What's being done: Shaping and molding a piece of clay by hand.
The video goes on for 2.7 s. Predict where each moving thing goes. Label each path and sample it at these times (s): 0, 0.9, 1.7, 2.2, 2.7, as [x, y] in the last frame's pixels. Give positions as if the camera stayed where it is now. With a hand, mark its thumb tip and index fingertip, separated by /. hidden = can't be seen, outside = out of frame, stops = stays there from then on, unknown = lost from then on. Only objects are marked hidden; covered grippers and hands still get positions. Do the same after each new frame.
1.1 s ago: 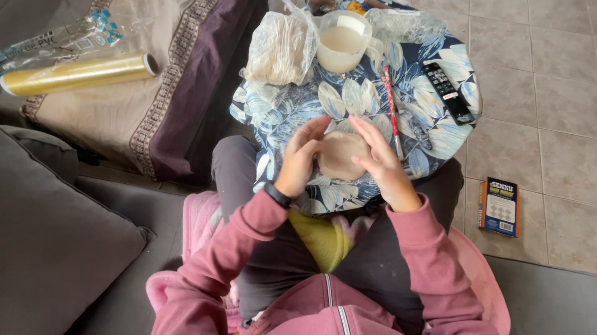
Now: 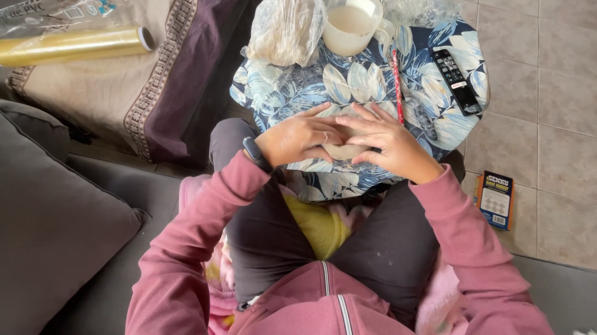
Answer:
round beige piece of clay: [344, 141] [356, 135] [356, 141] [360, 147] hidden
left hand: [332, 167]/[342, 141] [339, 114]/[352, 104] [343, 123]/[357, 112] [346, 126]/[354, 103] [350, 149]/[368, 109]
right hand: [348, 163]/[347, 142] [373, 119]/[365, 103] [378, 114]/[358, 104] [382, 130]/[368, 113] [423, 151]/[415, 105]

